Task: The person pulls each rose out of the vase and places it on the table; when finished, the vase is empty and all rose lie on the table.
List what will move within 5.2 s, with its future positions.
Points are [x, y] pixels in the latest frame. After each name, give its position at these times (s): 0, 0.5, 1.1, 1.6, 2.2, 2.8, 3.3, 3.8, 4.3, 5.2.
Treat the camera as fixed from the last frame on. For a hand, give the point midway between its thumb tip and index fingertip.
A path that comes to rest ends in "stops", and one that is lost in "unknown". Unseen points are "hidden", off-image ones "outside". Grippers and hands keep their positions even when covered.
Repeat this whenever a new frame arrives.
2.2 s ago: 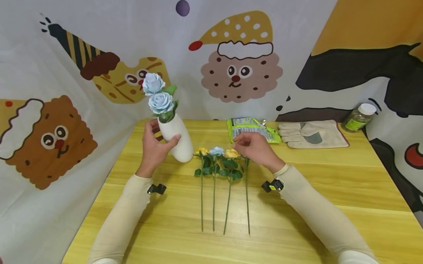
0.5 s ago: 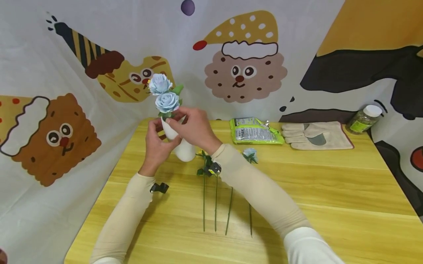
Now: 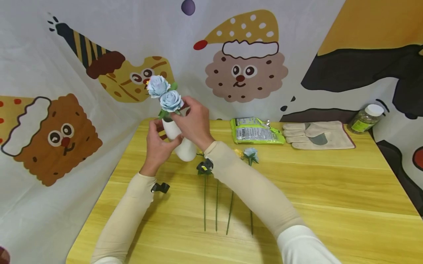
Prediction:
light blue rose: [171, 102] [176, 97] [196, 78] [236, 75] [279, 86] [283, 95] [276, 111] [267, 133] [263, 145] [264, 150]
right hand: [174, 108] [175, 102] [190, 86] [221, 84] [263, 89] [275, 106] [274, 122] [268, 143] [266, 156] [269, 154]

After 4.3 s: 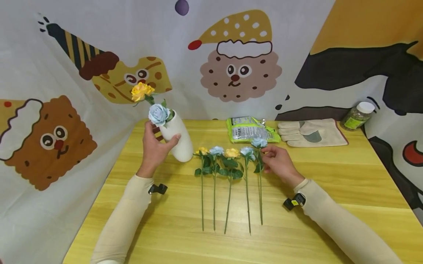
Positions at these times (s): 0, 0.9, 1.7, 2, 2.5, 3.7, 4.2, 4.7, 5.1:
light blue rose: [259, 144] [260, 149] [268, 151] [273, 152] stops
yellow rose: [142, 92] [142, 92] [142, 92] [142, 92] [142, 92] [141, 91] [149, 79] [174, 61] [207, 56]
right hand: [262, 155] [265, 153] [243, 135] [228, 126] [201, 112] [150, 103] [151, 95] [170, 77] [195, 69]

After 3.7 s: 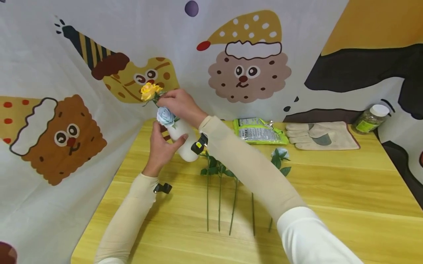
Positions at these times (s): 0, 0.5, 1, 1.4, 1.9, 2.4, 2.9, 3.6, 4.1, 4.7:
yellow rose: [151, 92] [158, 80] [182, 63] [215, 58] [253, 66] [285, 74] [295, 82] [292, 110] [298, 133] [293, 152]
right hand: [158, 103] [159, 95] [178, 78] [203, 70] [234, 72] [264, 77] [278, 91] [287, 124] [299, 145] [293, 164]

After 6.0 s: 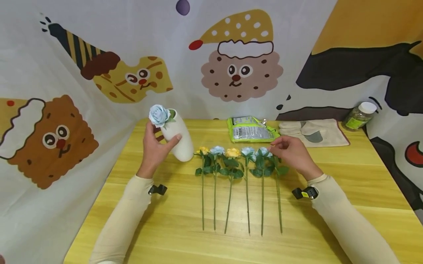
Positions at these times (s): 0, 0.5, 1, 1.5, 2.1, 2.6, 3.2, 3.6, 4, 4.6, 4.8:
light blue rose: [159, 115] [159, 115] [159, 115] [159, 115] [159, 115] [154, 114] [154, 112] [169, 101] [196, 82] [240, 67] [252, 66]
right hand: [271, 147] [251, 133] [226, 123] [197, 118] [168, 119] [167, 122] [165, 118] [170, 105] [190, 86] [223, 75] [236, 73]

